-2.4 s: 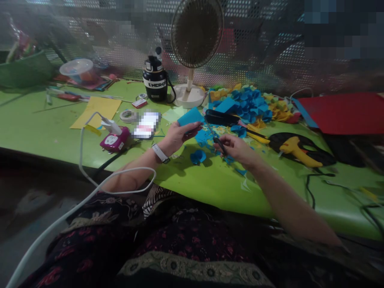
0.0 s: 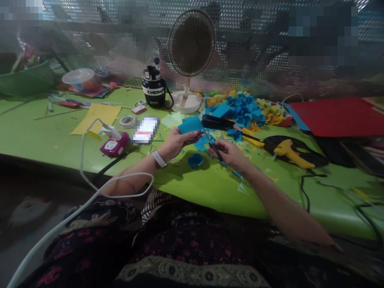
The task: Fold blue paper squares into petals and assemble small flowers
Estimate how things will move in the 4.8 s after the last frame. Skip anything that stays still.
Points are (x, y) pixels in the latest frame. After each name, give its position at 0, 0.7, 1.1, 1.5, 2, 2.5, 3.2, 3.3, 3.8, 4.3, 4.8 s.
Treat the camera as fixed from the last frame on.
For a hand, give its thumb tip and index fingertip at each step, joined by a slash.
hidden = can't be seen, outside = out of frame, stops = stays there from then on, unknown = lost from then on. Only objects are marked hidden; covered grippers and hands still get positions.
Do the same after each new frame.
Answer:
black-handled scissors: (213, 146) (210, 144) (210, 144) (210, 143) (212, 144) (210, 145) (215, 139) (219, 134) (237, 144) (232, 147) (233, 150)
blue paper square: (190, 125) (189, 125) (191, 125) (191, 125) (191, 127) (190, 131) (179, 128) (179, 129) (177, 137) stops
left hand: (200, 132)/(197, 130) (199, 131)/(197, 131) (202, 133)/(198, 133) (202, 134)/(199, 133) (203, 135)/(200, 135) (195, 127)/(194, 128) (186, 124)/(185, 122) (184, 128)/(183, 121) (196, 141)/(197, 138) (204, 145)/(201, 146) (201, 144)/(204, 144)
right hand: (204, 152)/(212, 151) (204, 151)/(213, 152) (204, 151)/(213, 152) (204, 151)/(213, 153) (204, 150)/(213, 152) (202, 150)/(212, 152) (209, 144)/(217, 147) (214, 140)/(220, 144) (233, 146)/(241, 148) (230, 151)/(236, 148) (221, 139)/(225, 140)

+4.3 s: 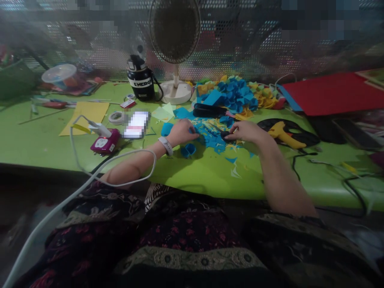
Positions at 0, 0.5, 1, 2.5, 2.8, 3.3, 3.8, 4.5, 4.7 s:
thin blue paper strip: hidden (193, 130) (201, 128) (207, 121) (211, 122) (206, 124) (209, 121) (191, 128) (191, 126)
left hand: (197, 135)/(194, 136) (194, 134)/(197, 134) (197, 129)/(200, 128) (201, 119)/(200, 123) (205, 122)/(201, 127) (207, 128)/(205, 131) (206, 130)/(204, 132) (195, 118)/(196, 120) (194, 117)/(195, 117)
right hand: (224, 138)/(230, 135) (213, 127)/(218, 128) (203, 130)/(205, 134) (211, 117)/(213, 123) (218, 111)/(219, 116) (209, 119)/(211, 127) (208, 119)/(216, 122) (209, 131)/(211, 132) (214, 125)/(215, 127)

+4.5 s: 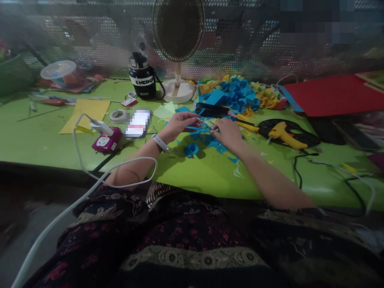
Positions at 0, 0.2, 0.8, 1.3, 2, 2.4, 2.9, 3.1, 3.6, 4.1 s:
thin blue paper strip: (194, 127) (193, 126) (203, 116) (204, 117) (203, 119) (203, 117) (205, 119) stops
thin dark craft tool: hidden (217, 123) (209, 120) (211, 121) (208, 125) (211, 126) stops
right hand: (211, 131)/(213, 132) (216, 124)/(217, 126) (212, 124)/(209, 123) (213, 122)/(209, 123) (209, 125)/(207, 130) (206, 127)/(206, 126) (205, 129)/(207, 133) (202, 133)/(204, 126) (208, 127)/(203, 126) (208, 127)/(206, 126)

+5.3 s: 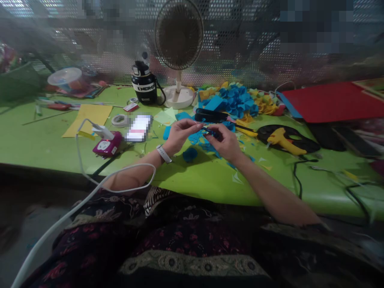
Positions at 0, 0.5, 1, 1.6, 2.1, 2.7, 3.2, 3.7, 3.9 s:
thin blue paper strip: (204, 125) (205, 123) (203, 118) (202, 121) (200, 118) stops
left hand: (203, 125)/(198, 127) (203, 125)/(200, 125) (204, 126)/(200, 125) (203, 125)/(199, 126) (200, 121)/(197, 123) stops
right hand: (205, 135)/(206, 131) (209, 131)/(205, 133) (210, 131)/(207, 134) (205, 136)/(204, 132) (207, 134)/(204, 138) (206, 134)/(206, 139) (204, 135)/(206, 136) (204, 134)/(207, 140) (205, 134)/(207, 139)

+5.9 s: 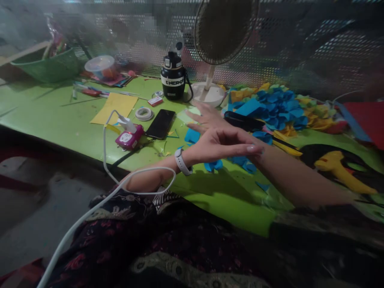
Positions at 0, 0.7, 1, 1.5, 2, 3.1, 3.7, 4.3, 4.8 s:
thin blue paper strip: (245, 135) (243, 139) (242, 141) (237, 139) (244, 133) (227, 139) (233, 142) (234, 142) (232, 130)
thin dark craft tool: hidden hidden hidden hidden hidden (242, 140) (254, 141) (264, 143) hidden
left hand: (261, 150)/(256, 152) (249, 141)/(244, 144) (244, 139)/(235, 143) (240, 128)/(233, 140) (240, 141)/(235, 143) (228, 134)/(230, 133) (234, 143)/(232, 143) (236, 144)/(235, 142) (228, 132)/(229, 132)
right hand: (186, 126)/(186, 117) (217, 125)/(218, 130) (249, 135)/(242, 148) (241, 148)/(242, 152) (247, 134)/(249, 137) (241, 146)/(238, 141) (236, 138)/(241, 139) (243, 132)/(251, 140) (241, 136)/(239, 147)

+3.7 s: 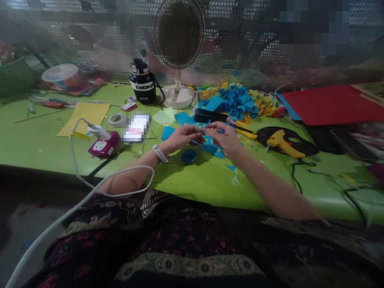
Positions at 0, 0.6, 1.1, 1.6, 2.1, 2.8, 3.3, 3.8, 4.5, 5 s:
thin blue paper strip: (202, 134) (203, 134) (200, 123) (201, 124) (201, 125) (203, 127) (200, 122) (203, 124) (202, 129) (201, 126)
thin dark craft tool: (217, 130) (224, 130) hidden hidden hidden (205, 134) (208, 132) stops
left hand: (203, 135)/(202, 135) (204, 135)/(204, 134) (197, 126)/(198, 126) (200, 129)/(199, 128) (202, 128)/(199, 131) (203, 129)/(199, 132) (202, 124)/(195, 130) (202, 125)/(198, 129) stops
right hand: (202, 130)/(208, 130) (207, 123)/(215, 130) (205, 127)/(208, 137) (205, 131)/(207, 140) (205, 133)/(209, 142) (203, 135)/(208, 145) (204, 133)/(200, 133) (203, 135)/(200, 135) (204, 137)/(201, 134) (207, 132)/(201, 133)

